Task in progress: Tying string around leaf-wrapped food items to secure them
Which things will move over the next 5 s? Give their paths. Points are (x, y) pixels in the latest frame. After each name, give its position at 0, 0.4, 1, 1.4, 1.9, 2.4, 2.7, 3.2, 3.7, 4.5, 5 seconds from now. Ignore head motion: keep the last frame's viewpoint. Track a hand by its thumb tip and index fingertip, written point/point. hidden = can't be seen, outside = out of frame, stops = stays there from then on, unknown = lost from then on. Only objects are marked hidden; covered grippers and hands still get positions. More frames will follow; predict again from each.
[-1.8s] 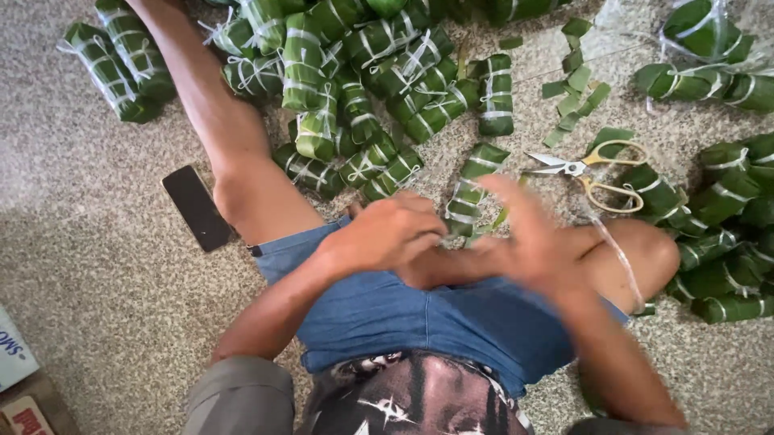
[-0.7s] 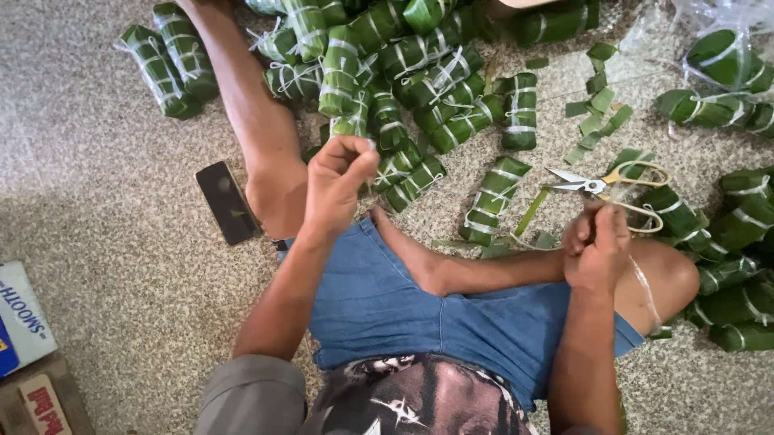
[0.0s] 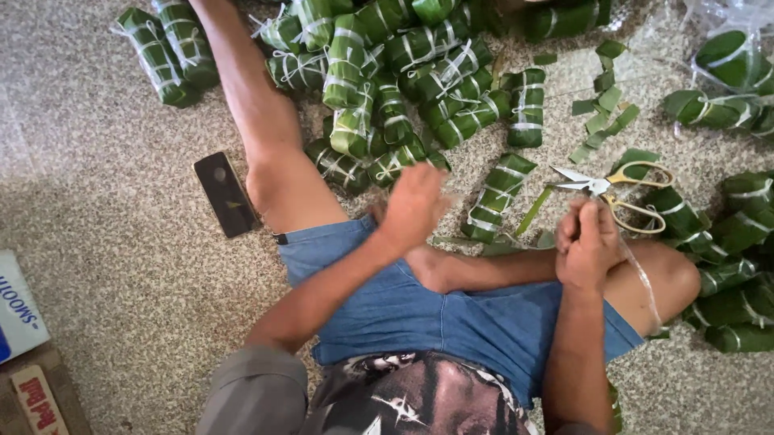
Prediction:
thin translucent white plastic string: (578, 203) (575, 206) (382, 165) (378, 222) (550, 184) (599, 190) (611, 193) (625, 190) (506, 201) (509, 204) (485, 179)
left hand: (460, 201)/(443, 180) (436, 228)/(432, 221) (391, 194)/(389, 191) (340, 147)/(342, 154) (395, 221)/(391, 229) (451, 213)/(440, 199) (452, 193)/(451, 197) (418, 186)/(421, 188) (502, 193)/(503, 195) (510, 203)/(512, 189) (456, 135)/(460, 138)
right hand: (594, 204)/(575, 206) (587, 205)/(572, 208) (498, 213)/(498, 200) (417, 219)/(413, 214) (581, 202)/(572, 204) (613, 212)/(608, 209) (623, 213)/(621, 210) (647, 215)/(636, 212) (532, 213)/(523, 218) (518, 214)/(511, 216) (530, 217)/(523, 217)

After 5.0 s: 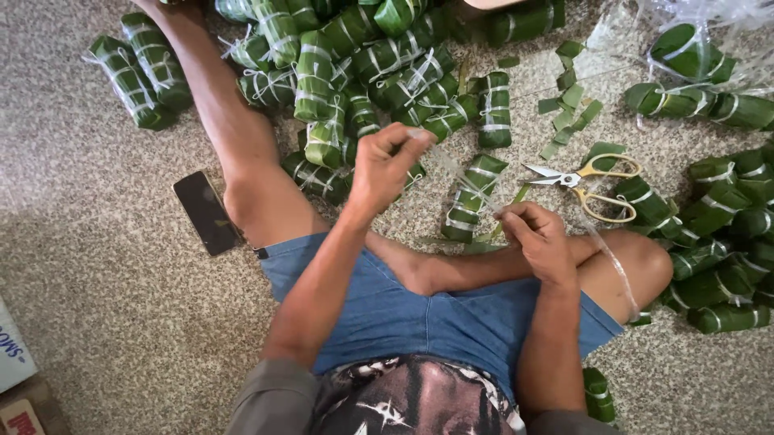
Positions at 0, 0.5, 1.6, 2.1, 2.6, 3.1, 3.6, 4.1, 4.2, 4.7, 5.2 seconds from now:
thin translucent white plastic string: (460, 179) (437, 187) (457, 219) (466, 244) (460, 255) (459, 246) (451, 274) (430, 249) (437, 260) (407, 266) (417, 256)
left hand: (426, 137)/(431, 139) (414, 155)/(416, 167) (460, 219)/(461, 209) (461, 236)/(460, 218) (462, 240)/(467, 230) (454, 230)/(458, 220) (442, 258)/(435, 249) (431, 252)/(424, 248) (432, 259)/(434, 251) (408, 252)/(391, 276) (419, 257)/(411, 253)
right hand: (507, 213)/(501, 214) (551, 197)/(543, 196) (453, 236)/(456, 237) (472, 232)/(487, 198) (466, 242)/(485, 200) (459, 229)/(456, 232) (447, 252)/(444, 254) (436, 245)/(436, 249) (435, 254)/(436, 258) (404, 269)/(407, 262) (421, 261)/(420, 262)

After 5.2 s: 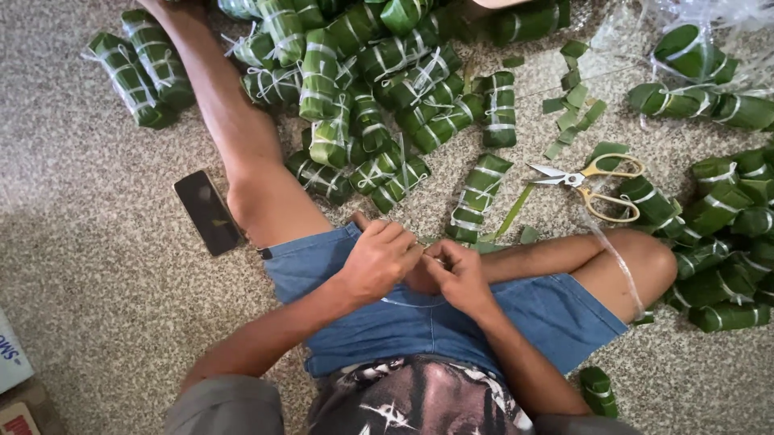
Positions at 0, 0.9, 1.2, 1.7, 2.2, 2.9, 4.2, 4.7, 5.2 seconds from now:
thin translucent white plastic string: (420, 256) (426, 254) (436, 246) (437, 243) (419, 273) (435, 285) (434, 271) (431, 268) (464, 256)
left hand: (423, 257)/(415, 254) (427, 256)/(416, 256) (427, 248)/(430, 247) (437, 251)/(439, 242) (413, 274)/(414, 269) (434, 283)/(435, 282) (434, 271)/(433, 269) (439, 280)/(434, 260) (411, 228)/(394, 229)
right hand: (424, 261)/(423, 263) (430, 261)/(432, 259) (453, 247)/(447, 244) (443, 254)/(435, 250) (433, 276)/(425, 273) (437, 282)/(438, 286) (440, 273)/(439, 273) (442, 272)/(443, 276) (517, 230)/(515, 241)

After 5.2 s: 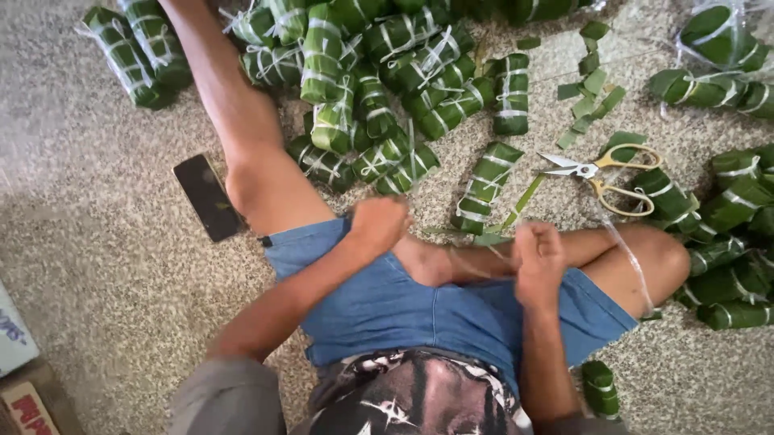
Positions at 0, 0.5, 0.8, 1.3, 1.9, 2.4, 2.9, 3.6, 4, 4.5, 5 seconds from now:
banana-leaf roll tied with several white bands: (486, 187) (488, 183) (517, 195) (276, 118) outside stops
banana-leaf roll tied near both ends: hidden hidden hidden hidden hidden hidden hidden outside outside outside (461, 203)
thin translucent white plastic string: (466, 248) (393, 210) (416, 213) (472, 265) (526, 235) (521, 233) (432, 216) (379, 210) (374, 226) (421, 232) (423, 247)
left hand: (412, 218)/(394, 219) (383, 225)/(386, 221) (414, 229)/(415, 207) (258, 101)/(257, 82) (476, 280)/(482, 239) (479, 279)/(484, 251) (368, 203)/(379, 171) (367, 206)/(374, 206) (345, 207)/(355, 203) (415, 223)/(423, 212) (479, 219)/(463, 192)
right hand: (521, 223)/(518, 234) (464, 194)/(520, 169) (497, 199)/(550, 183) (509, 226)/(506, 226) (560, 206)/(537, 209) (571, 203)/(548, 206) (510, 242)/(510, 255) outside outside outside (470, 262)/(518, 214)

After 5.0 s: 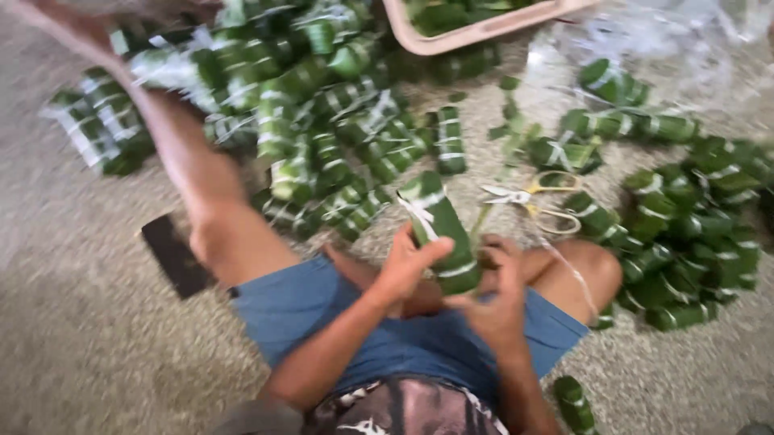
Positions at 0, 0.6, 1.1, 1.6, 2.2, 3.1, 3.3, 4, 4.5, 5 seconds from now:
banana-leaf roll tied near both ends: (440, 233) (368, 238) (406, 271) (444, 265) (442, 239) (448, 258) (459, 248) (452, 251) (441, 258) (419, 264)
thin translucent white plastic string: (409, 278) (413, 295) (511, 251) (468, 308) (456, 280) (468, 297) (473, 289) (465, 292) (458, 300) (443, 297)
left hand: (457, 248)/(442, 225) (353, 240)/(394, 216) (423, 298)/(420, 262) (406, 273)/(408, 239) (404, 250)/(381, 201) (412, 244)/(435, 257) (408, 259)/(418, 253) (426, 263)/(420, 248) (434, 274)/(430, 266) (422, 256)/(421, 247)
right hand: (452, 287)/(492, 242) (425, 312)/(418, 311) (545, 247)/(530, 246) (470, 223)/(458, 230) (502, 222)/(475, 233) (470, 234)/(451, 226) (490, 235)/(476, 221) (459, 245)/(464, 222) (446, 253)/(447, 232) (449, 249)/(442, 235)

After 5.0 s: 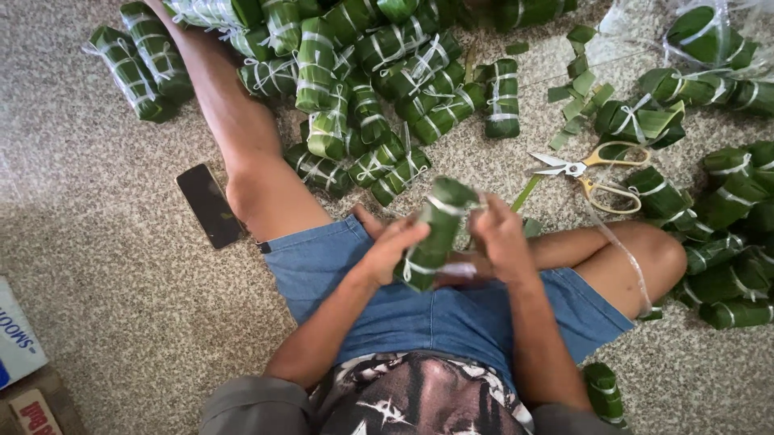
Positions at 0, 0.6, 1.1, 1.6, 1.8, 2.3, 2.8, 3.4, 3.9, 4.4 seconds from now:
banana-leaf roll tied near both ends: (434, 233) (427, 231) (427, 241) (458, 261) (453, 269) (433, 244) (419, 211) (465, 282) (434, 208) (465, 219)
thin translucent white plastic string: (460, 268) (473, 215) (471, 225) (462, 208) (457, 214) (440, 269) (439, 249) (458, 264) (439, 223) (430, 224)
left hand: (437, 225)/(438, 215) (416, 223)/(426, 211) (429, 244)/(434, 215) (459, 292)/(442, 216) (448, 302)/(443, 217) (441, 284)/(428, 220) (426, 243)/(405, 200) (453, 307)/(452, 264) (439, 238)/(427, 206) (446, 225)/(441, 192)
right hand: (468, 218)/(460, 202) (448, 226)/(453, 225) (481, 200)/(472, 209) (454, 237)/(448, 226) (450, 254)/(447, 235) (465, 250)/(468, 252) (459, 281)/(456, 269) (447, 240)/(459, 235) (455, 233)/(449, 228) (467, 230)/(469, 215)

